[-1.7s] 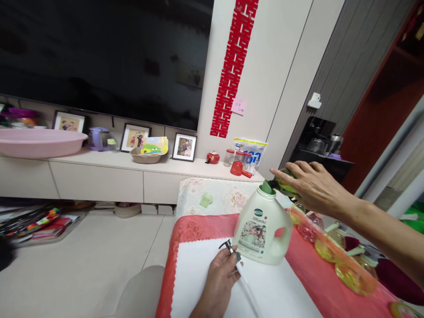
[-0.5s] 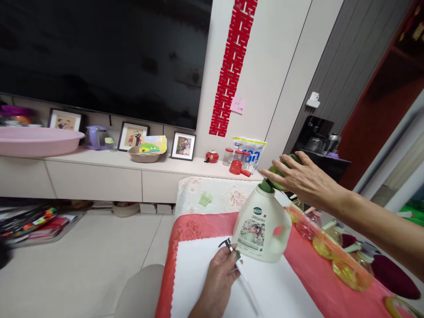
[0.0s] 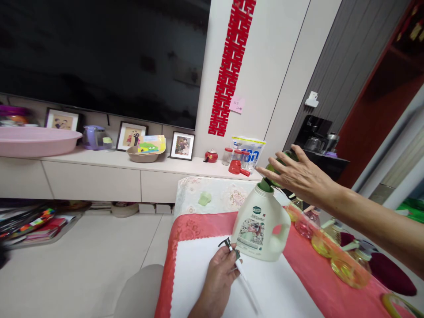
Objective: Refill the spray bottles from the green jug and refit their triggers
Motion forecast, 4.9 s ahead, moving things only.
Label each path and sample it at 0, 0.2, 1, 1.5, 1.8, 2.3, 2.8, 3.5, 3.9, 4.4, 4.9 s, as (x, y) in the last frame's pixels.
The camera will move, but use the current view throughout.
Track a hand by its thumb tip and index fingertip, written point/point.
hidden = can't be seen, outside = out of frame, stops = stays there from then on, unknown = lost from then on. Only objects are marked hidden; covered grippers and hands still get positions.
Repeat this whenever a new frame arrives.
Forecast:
dark green round bottle: (284, 166) (284, 166) (311, 200) (286, 278) (277, 288) (266, 283) (264, 280) (257, 283) (259, 284) stops
black pump head with tube: (230, 246) (230, 246) (224, 241) (210, 235) (219, 237) (234, 244) (235, 245) (254, 255) (260, 257) (264, 262) (261, 262)
left hand: (236, 250)/(235, 245) (236, 250)/(235, 246) (232, 244)/(229, 241) (217, 234)/(213, 232) (227, 240)/(222, 234) (244, 251)/(239, 242) (241, 250)/(242, 242) (267, 279)/(263, 256) (263, 283)/(263, 258) (263, 277)/(264, 256) (265, 279)/(259, 244)
right hand: (281, 171)/(259, 169) (282, 170)/(259, 168) (303, 210)/(304, 176) (289, 292)/(278, 247) (281, 302)/(271, 255) (264, 296)/(265, 252) (261, 290)/(263, 251) (255, 305)/(257, 256) (254, 309)/(254, 261) (254, 305)/(252, 263) (255, 307)/(253, 258)

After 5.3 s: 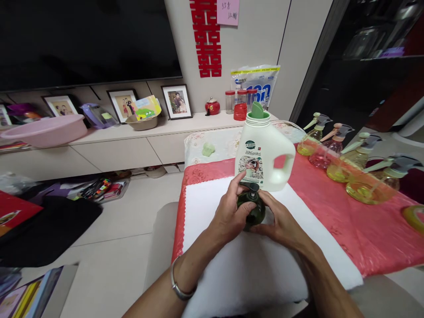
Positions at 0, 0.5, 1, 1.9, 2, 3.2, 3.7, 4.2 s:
dark green round bottle: (252, 209) (251, 210) (252, 209) (251, 210) (251, 209) (222, 150) (225, 148) (228, 145)
black pump head with tube: (252, 189) (255, 188) (255, 189) (252, 193) (251, 193) (219, 133) (223, 131) (228, 128)
left hand: (254, 204)/(245, 172) (257, 205)/(243, 169) (252, 205)/(244, 174) (253, 208)/(248, 179) (252, 209)/(251, 181) (229, 155)/(219, 142) unknown

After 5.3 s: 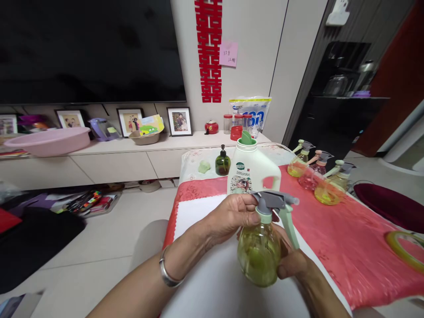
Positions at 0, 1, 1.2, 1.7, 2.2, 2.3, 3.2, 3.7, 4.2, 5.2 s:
yellow spray bottle: (260, 253) (259, 248) (256, 246) (255, 240) (258, 230) (256, 233) (290, 201) (281, 137) (271, 137) (262, 127)
grey and green spray trigger: (272, 202) (265, 196) (260, 196) (251, 195) (249, 191) (250, 192) (195, 185) (201, 194) (200, 197) (199, 197)
left hand: (271, 221)/(274, 213) (268, 217)/(265, 204) (272, 221)/(257, 203) (265, 212)/(257, 204) (260, 204)/(262, 198) (260, 206)/(263, 200) (208, 187)/(208, 187) (217, 198)/(219, 199) (218, 198)/(222, 201) (218, 199)/(222, 203)
right hand: (280, 278)/(243, 226) (275, 270)/(245, 219) (270, 266)/(246, 216) (257, 258)/(244, 211) (250, 245)/(252, 203) (251, 246)/(251, 202) (282, 212)/(297, 180) (276, 151)/(283, 120) (278, 146)/(267, 121) (280, 123)/(258, 122)

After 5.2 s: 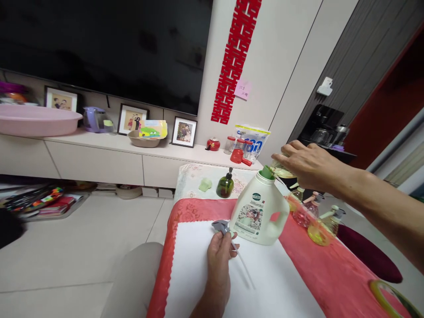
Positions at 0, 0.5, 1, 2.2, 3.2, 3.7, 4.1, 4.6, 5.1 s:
yellow spray bottle: (285, 168) (282, 162) hidden (258, 266) (261, 289) (256, 289) (256, 294) (247, 273) (251, 274)
grey and green spray trigger: (221, 227) (222, 228) (222, 227) (232, 230) (240, 230) (235, 227) (235, 229) (217, 222) (226, 222)
left hand: (231, 228)/(230, 233) (233, 229)/(232, 234) (232, 228)/(230, 232) (241, 234)/(239, 232) (244, 239)/(248, 236) (241, 234)/(242, 234) (241, 234)/(244, 240) (223, 225)/(229, 232) (231, 228)/(236, 233)
right hand: (300, 168)/(278, 161) (286, 160)/(279, 161) unknown

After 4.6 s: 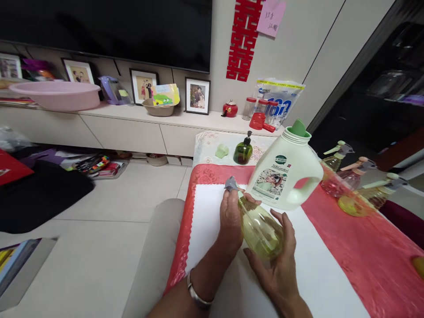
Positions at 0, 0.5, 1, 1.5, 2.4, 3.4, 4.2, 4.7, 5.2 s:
yellow spray bottle: (262, 232) (267, 234) (266, 235) (266, 229) (263, 217) (277, 233) (243, 166) (249, 164) (250, 165)
grey and green spray trigger: (232, 185) (241, 185) (242, 185) (240, 184) (236, 185) (264, 188) (242, 141) (256, 144) (259, 145)
left hand: (238, 187)/(245, 195) (246, 191)/(252, 196) (247, 191)/(253, 195) (245, 189)/(252, 192) (243, 187)/(245, 188) (264, 200)/(255, 192) (242, 151)/(239, 146) (251, 155)/(249, 150) (236, 178)/(235, 170)
right hand: (249, 248)/(279, 216) (287, 228)/(268, 218) (281, 229)/(254, 227) (285, 234)/(252, 232) (264, 228)/(270, 201) (294, 225)/(270, 206) (304, 232)/(292, 211) unknown

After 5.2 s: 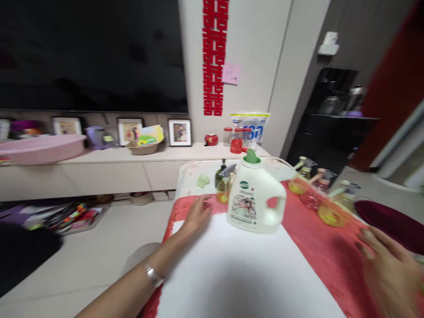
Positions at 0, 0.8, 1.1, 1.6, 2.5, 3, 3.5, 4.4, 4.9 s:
yellow spray bottle: (335, 210) (335, 209) (346, 207) (283, 267) (249, 281) (249, 260) (256, 252) (284, 160) (279, 156)
grey and green spray trigger: (349, 189) (348, 189) (371, 178) (296, 200) (236, 216) (239, 215) (166, 183) (207, 217) (206, 218)
left hand: (213, 208)/(212, 199) (209, 229)/(206, 217) (209, 228)/(207, 218) (231, 230)/(239, 223) (254, 244)/(248, 218) (254, 236)/(236, 215) (177, 192)/(179, 180) (218, 222)/(220, 217) (217, 224)/(219, 218)
right hand: (361, 234)/(369, 226) (322, 209)/(348, 200) (332, 206)/(348, 194) (308, 301)/(262, 225) outside/(226, 237) (243, 291)/(236, 222) (255, 282)/(247, 221) (290, 172)/(282, 145) (296, 161)/(271, 141)

